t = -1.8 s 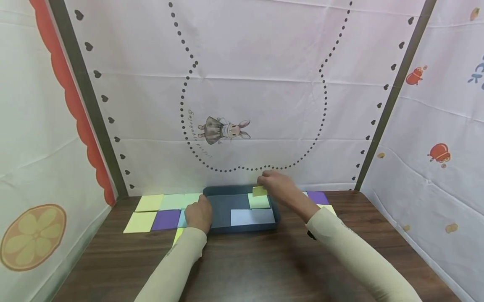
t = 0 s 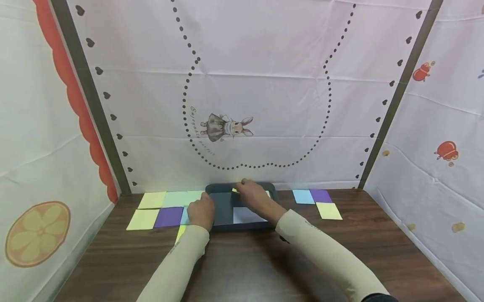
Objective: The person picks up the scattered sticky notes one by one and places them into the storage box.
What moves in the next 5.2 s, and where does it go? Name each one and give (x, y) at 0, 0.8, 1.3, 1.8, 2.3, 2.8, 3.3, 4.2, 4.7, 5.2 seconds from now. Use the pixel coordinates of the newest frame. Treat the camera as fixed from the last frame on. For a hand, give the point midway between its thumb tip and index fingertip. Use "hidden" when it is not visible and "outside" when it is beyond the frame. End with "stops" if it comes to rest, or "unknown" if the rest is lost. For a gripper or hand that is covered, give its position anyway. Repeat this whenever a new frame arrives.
bright yellow sticky note: (237, 191) (238, 199) stops
light blue sticky note: (303, 196) (303, 196) (303, 196) (303, 196) (303, 196) (303, 196) (301, 196) (303, 199) (298, 203) (295, 204)
right hand: (228, 191) (229, 202) (231, 205) (232, 205) (242, 187) (273, 182) (288, 193) (291, 194) (285, 199) (281, 198)

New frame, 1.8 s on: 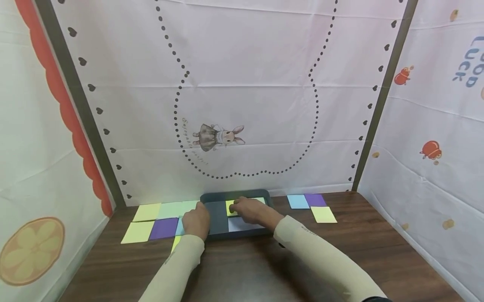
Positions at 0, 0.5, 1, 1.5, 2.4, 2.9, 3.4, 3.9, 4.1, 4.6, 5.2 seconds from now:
light blue sticky note: (298, 201) (298, 201) (298, 201) (294, 201) (296, 204) (291, 208) (288, 209) (286, 204) (284, 197) (276, 186) (252, 186)
right hand: (227, 212) (236, 194) (267, 188) (283, 198) (286, 199) (279, 205) (275, 203) (274, 194) (272, 189) (268, 179) (245, 182)

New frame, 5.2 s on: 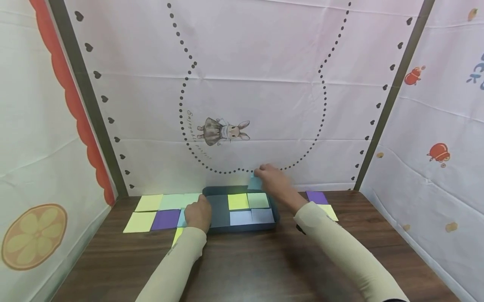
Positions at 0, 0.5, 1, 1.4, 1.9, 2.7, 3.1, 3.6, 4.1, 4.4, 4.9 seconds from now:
light blue sticky note: (256, 183) (238, 190) (223, 192) (214, 195) (211, 195) (212, 201) (217, 202) stops
right hand: (248, 178) (232, 185) (217, 193) (209, 195) (206, 194) (204, 209) (220, 203) (284, 187) (310, 205) (316, 210) (316, 210)

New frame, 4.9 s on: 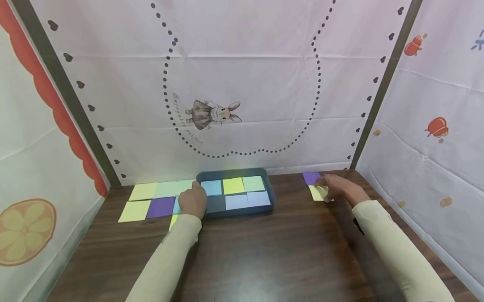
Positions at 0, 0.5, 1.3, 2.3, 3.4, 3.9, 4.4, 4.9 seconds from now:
pale yellow sticky note: (321, 193) (321, 193) (321, 195) (314, 192) (277, 175) (263, 178) (243, 182) (224, 193)
right hand: (311, 193) (310, 192) (310, 194) (304, 186) (268, 169) (253, 172) (233, 177) (214, 186)

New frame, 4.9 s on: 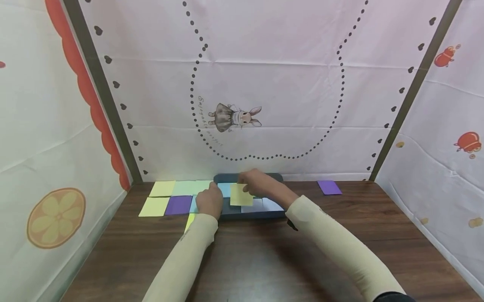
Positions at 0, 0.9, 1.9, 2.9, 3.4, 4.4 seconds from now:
pale yellow sticky note: (241, 195) (233, 203) stops
right hand: (232, 188) (223, 196) (218, 199) (237, 179) (276, 172) (319, 186)

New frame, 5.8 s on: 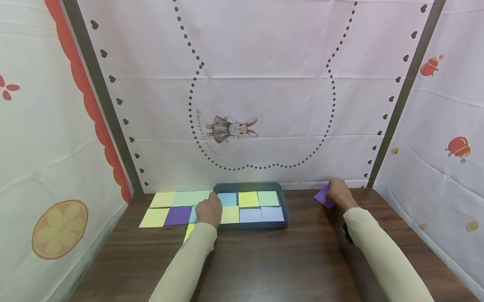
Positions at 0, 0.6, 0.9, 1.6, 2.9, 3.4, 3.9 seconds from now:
purple sticky note: (325, 196) (319, 196) (310, 187) (272, 186) (264, 197) stops
right hand: (319, 196) (311, 186) (301, 180) (262, 182) (254, 197) (254, 202) (254, 201)

